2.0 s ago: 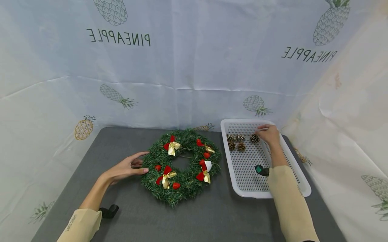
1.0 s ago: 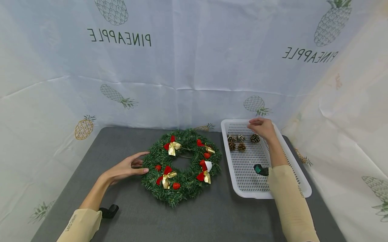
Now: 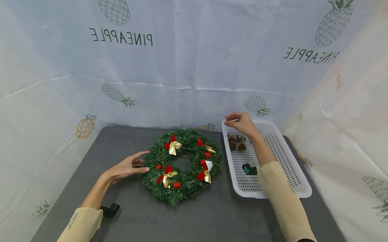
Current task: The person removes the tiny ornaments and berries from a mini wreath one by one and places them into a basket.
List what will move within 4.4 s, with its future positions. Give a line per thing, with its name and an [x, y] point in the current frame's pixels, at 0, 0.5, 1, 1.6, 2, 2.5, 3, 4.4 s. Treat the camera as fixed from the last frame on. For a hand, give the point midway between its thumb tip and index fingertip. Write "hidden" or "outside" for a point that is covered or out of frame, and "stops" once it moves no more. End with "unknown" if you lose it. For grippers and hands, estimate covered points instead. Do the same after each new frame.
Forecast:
small red berry ornament: [199, 141] [199, 141] [199, 141] [199, 141] [200, 141] [200, 141] [199, 138] [220, 126]
right hand: [226, 120] [210, 125] [200, 132] [198, 140] [199, 142] [199, 142] [199, 140] [219, 128]

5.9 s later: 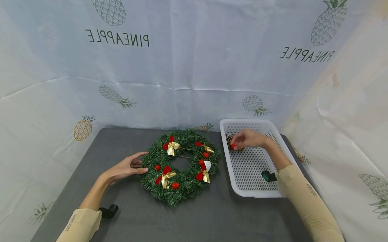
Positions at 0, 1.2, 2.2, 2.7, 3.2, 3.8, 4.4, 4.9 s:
small red berry ornament: [233, 147] [231, 157] stops
right hand: [234, 149] [233, 158] [232, 152] [230, 143] [223, 141] [211, 146] [206, 153] [205, 155]

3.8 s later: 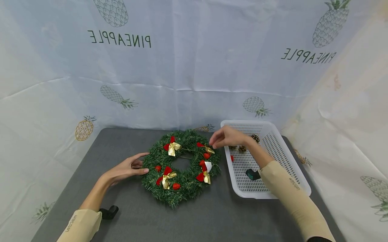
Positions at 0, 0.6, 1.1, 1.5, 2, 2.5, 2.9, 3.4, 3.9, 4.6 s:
small red berry ornament: [207, 156] [207, 156] [206, 156] [206, 156] [206, 155] [205, 150] [211, 145] [224, 142] [235, 145] [240, 150]
right hand: [212, 147] [206, 154] [206, 156] [205, 159] [204, 158] [205, 152] [211, 147] [224, 144] [237, 146] [241, 152]

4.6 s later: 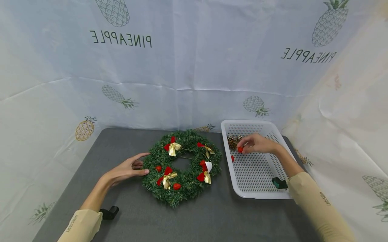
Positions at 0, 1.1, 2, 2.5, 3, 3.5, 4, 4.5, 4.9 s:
small red berry ornament: [240, 149] [241, 154] [242, 157] stops
right hand: [242, 152] [242, 156] [244, 159] [244, 159] [244, 156] [241, 151] [237, 146] [230, 143] [221, 147]

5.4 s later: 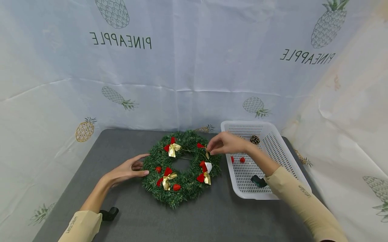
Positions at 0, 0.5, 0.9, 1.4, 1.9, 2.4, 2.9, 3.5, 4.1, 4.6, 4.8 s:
small red berry ornament: [202, 164] [202, 164] [202, 164] [203, 165] [203, 165] [205, 158] [213, 147] [226, 141] [237, 143] [243, 146] [245, 148]
right hand: [209, 154] [203, 160] [201, 162] [202, 166] [202, 168] [204, 161] [212, 150] [226, 144] [238, 146] [244, 149] [247, 152]

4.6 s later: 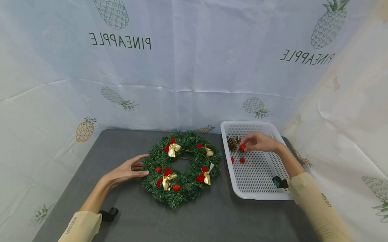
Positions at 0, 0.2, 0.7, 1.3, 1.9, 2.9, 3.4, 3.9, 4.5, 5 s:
small red berry ornament: [243, 147] [244, 149] [248, 155] [249, 158] [247, 162] [247, 162] [247, 162] [247, 162] [247, 162] hidden
right hand: [244, 150] [246, 152] [249, 158] [249, 161] [248, 160] [247, 155] [244, 147] [234, 140] [219, 134] [199, 150]

